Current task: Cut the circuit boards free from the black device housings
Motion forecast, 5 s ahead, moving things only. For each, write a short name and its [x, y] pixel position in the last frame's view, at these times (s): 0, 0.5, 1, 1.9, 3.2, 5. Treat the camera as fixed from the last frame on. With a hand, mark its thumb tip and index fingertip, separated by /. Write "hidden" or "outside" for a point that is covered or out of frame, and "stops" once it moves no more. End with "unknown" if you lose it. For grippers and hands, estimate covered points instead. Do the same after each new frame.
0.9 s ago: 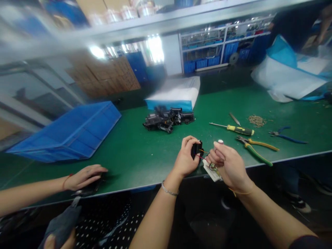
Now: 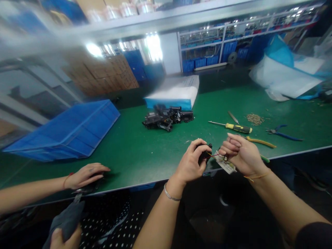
black device housing: [205, 154] [203, 153] [215, 160] [202, 154] [192, 146] [157, 143]
circuit board in white frame with wires: [226, 164] [225, 172] [243, 176] [221, 168] [197, 198] [267, 214]
left hand: [204, 159]/[211, 150] [203, 157]/[208, 147] [214, 166]/[223, 157] [204, 147]/[194, 132] [184, 134]/[186, 138] [154, 132]/[153, 134]
right hand: [229, 133]/[240, 147] [227, 145]/[239, 162] [246, 145]/[262, 163] [232, 136]/[233, 152] [192, 176]/[203, 189] [309, 162]/[312, 194]

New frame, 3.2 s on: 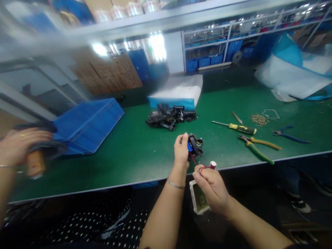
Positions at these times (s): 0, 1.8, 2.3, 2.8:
black device housing: [195, 146] [160, 141] [175, 143] [187, 144]
circuit board in white frame with wires: [200, 197] [273, 218] [312, 167] outside
left hand: [187, 134]/[189, 138] [157, 130]/[157, 133] [173, 134]/[171, 134] [190, 137]/[190, 134]
right hand: [196, 175]/[206, 189] [318, 165]/[320, 199] outside outside

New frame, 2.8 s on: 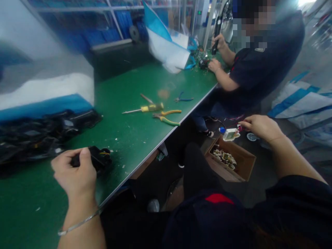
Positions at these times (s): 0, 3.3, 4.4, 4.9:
black device housing: [96, 161] outside stops
circuit board in white frame with wires: hidden hidden [186, 87] [170, 80]
left hand: [89, 153]/[85, 149] [88, 166]/[61, 157] [124, 150]/[110, 134] [125, 156]/[116, 140]
right hand: [239, 123]/[244, 126] [142, 146]/[143, 144] [182, 92]/[182, 81] unknown

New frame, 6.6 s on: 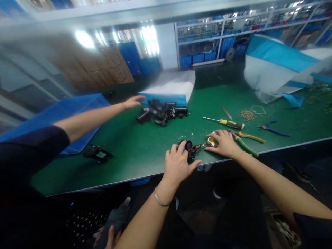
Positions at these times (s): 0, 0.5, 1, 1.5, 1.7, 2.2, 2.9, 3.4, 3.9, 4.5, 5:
black device housing: [188, 151] [194, 150] [194, 148] [193, 149] [193, 149] [192, 147] [192, 153] stops
green and yellow cutting pliers: [246, 141] [246, 141] [246, 141] [239, 138] [244, 139] [222, 164] [216, 167] [213, 167] [212, 166] stops
left hand: [199, 161]/[188, 155] [201, 159]/[199, 148] [200, 159]/[205, 159] [203, 160]/[203, 158] [199, 159]/[202, 157] [203, 158]/[201, 157] [194, 142]/[191, 144] [195, 143]/[192, 144] stops
right hand: [206, 148]/[208, 136] [208, 142]/[211, 134] [208, 149]/[210, 132] [238, 142]/[243, 132] [243, 141]/[245, 136] [220, 167]/[216, 168] [215, 174]/[209, 165] [211, 173]/[208, 163] [210, 170]/[205, 163] [209, 169]/[204, 162] [209, 168]/[208, 161]

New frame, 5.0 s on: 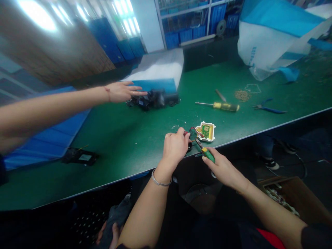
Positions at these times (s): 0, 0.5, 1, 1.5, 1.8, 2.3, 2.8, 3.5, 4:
black device housing: [188, 144] [188, 144] [186, 143] [181, 142] [180, 141] [171, 135] [174, 136] [179, 134] [172, 129]
circuit board in white frame with wires: [206, 131] [206, 131] [206, 131] [206, 131] [206, 131] [206, 131] [206, 131] [209, 130] [213, 127]
green and yellow cutting pliers: [206, 153] [207, 154] [235, 123] [243, 125] stops
left hand: [189, 134]/[185, 136] [189, 134]/[186, 136] [190, 139]/[188, 138] [187, 156]/[178, 129] [181, 151]/[178, 127] [176, 144]/[168, 123] [173, 144]/[172, 126] [181, 143]/[177, 124] [175, 135]/[169, 119]
right hand: [204, 157]/[203, 149] [204, 157]/[203, 148] [233, 127]/[238, 117] [192, 143]/[177, 130] [192, 140]/[185, 137] [183, 149]/[175, 144] [175, 149]/[178, 152] [193, 126]/[196, 139] [194, 140]/[190, 139]

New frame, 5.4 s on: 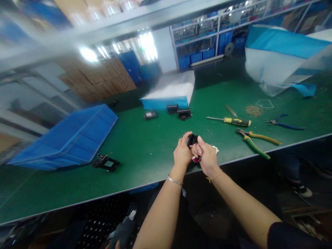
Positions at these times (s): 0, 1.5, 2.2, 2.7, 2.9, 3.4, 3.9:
circuit board in white frame with wires: [213, 150] [216, 157] outside outside outside hidden hidden
left hand: [192, 147]/[191, 134] [199, 145]/[193, 130] [198, 141]/[188, 126] unknown
right hand: [200, 137]/[202, 153] [196, 161]/[200, 180] outside outside outside [330, 166]/[318, 159] [216, 149]/[211, 145]

